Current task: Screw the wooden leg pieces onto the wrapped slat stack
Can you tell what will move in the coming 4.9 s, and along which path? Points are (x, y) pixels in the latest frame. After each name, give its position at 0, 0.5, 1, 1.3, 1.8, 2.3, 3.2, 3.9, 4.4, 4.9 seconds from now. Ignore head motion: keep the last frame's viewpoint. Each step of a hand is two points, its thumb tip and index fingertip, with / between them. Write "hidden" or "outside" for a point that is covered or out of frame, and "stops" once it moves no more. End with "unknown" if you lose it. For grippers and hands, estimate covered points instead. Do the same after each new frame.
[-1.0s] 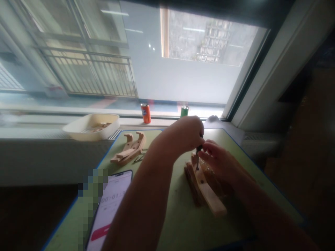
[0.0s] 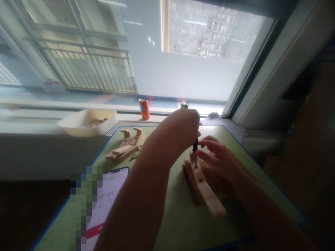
left hand: (203, 134)/(195, 137) (208, 135)/(192, 139) (202, 136)/(194, 143) (204, 138)/(193, 142) (203, 139)/(191, 139) (209, 144)/(204, 143) (194, 154)/(199, 150) stops
right hand: (196, 152)/(195, 147) (194, 153)/(193, 148) (197, 151)/(194, 150) (194, 155)/(195, 147) (197, 151)/(197, 151) (202, 150)/(197, 139) (202, 143)/(196, 130) (196, 138)/(199, 139) (194, 142)/(194, 138) (196, 137)/(207, 140)

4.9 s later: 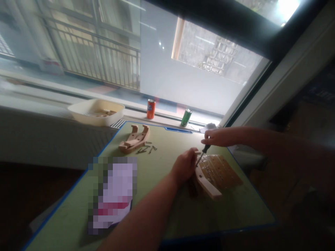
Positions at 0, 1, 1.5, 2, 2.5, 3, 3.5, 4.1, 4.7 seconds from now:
right hand: (202, 142)/(210, 145) (200, 144)/(205, 147) (202, 143)/(202, 146) (193, 142)/(197, 142) (199, 136)/(210, 143) (199, 139)/(209, 146) (203, 142)/(208, 148) (202, 139)/(209, 145) (198, 139)/(208, 145)

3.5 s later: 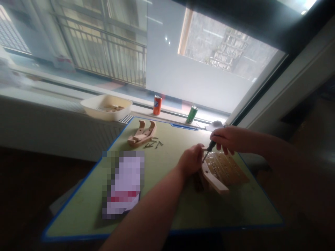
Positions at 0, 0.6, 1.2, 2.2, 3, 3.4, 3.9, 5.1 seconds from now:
metal screw: (203, 162) (205, 163) (203, 162) (217, 157) (230, 158) (226, 161) (218, 162) (219, 162)
right hand: (210, 139)/(214, 145) (208, 136)/(216, 142) (205, 136)/(214, 142) (216, 141)/(212, 132) (216, 144)/(213, 136) (209, 146)/(209, 138) (209, 147)/(207, 138) (212, 148)/(207, 141)

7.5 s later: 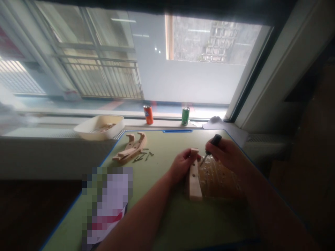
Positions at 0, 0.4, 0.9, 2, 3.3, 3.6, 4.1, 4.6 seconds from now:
black-handled screwdriver: (210, 148) (214, 132) (228, 137) (223, 139) (222, 139) (222, 141) (223, 139) (186, 148)
curved wooden leg piece: (194, 178) (187, 173) stops
plastic-wrapped slat stack: (217, 180) (209, 173) (206, 171) stops
metal screw: hidden hidden hidden (185, 155) (187, 168) stops
left hand: (197, 154)/(200, 154) (190, 150)/(193, 152) (161, 151)/(164, 151) (187, 158)/(190, 154) (187, 172)/(188, 169) stops
right hand: (207, 146)/(210, 155) (216, 124)/(213, 132) (233, 132)/(227, 135) (227, 133)/(222, 138) (226, 134)/(224, 140) (226, 134)/(223, 140) (226, 133)/(226, 136) (186, 133)/(196, 144)

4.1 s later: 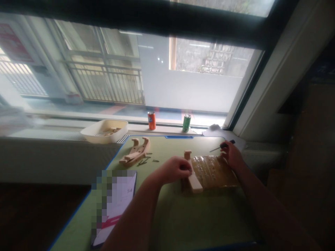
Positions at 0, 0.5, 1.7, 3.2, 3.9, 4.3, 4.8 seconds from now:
black-handled screwdriver: (222, 146) (192, 153) (194, 159) (194, 160) (192, 160) stops
right hand: (225, 141)/(225, 144) (192, 139)/(200, 149) (190, 145)/(201, 149) (189, 148)/(198, 153) (189, 149)/(198, 151) (190, 148)/(200, 150) (188, 146)/(198, 148)

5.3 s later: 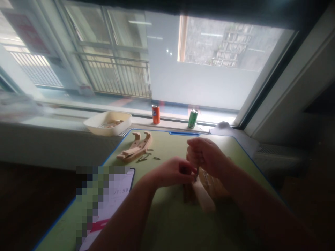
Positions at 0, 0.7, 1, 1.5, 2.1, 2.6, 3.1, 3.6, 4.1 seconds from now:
black-handled screwdriver: (198, 162) (201, 160) (201, 160) (199, 156) (199, 154) (201, 152) (205, 154) (207, 153) (206, 151)
left hand: (195, 182)/(194, 181) (190, 159)/(193, 160) (190, 177)/(196, 171) (191, 185)/(197, 173) (201, 166)/(201, 166) (199, 180)/(198, 177) stops
right hand: (188, 144)/(201, 152) (200, 152)/(195, 156) (199, 153)/(198, 157) (194, 145)/(197, 149) (194, 145)/(190, 141) (199, 146)/(193, 133) (207, 144)/(205, 143) (212, 141)/(212, 145) (212, 144)/(205, 138)

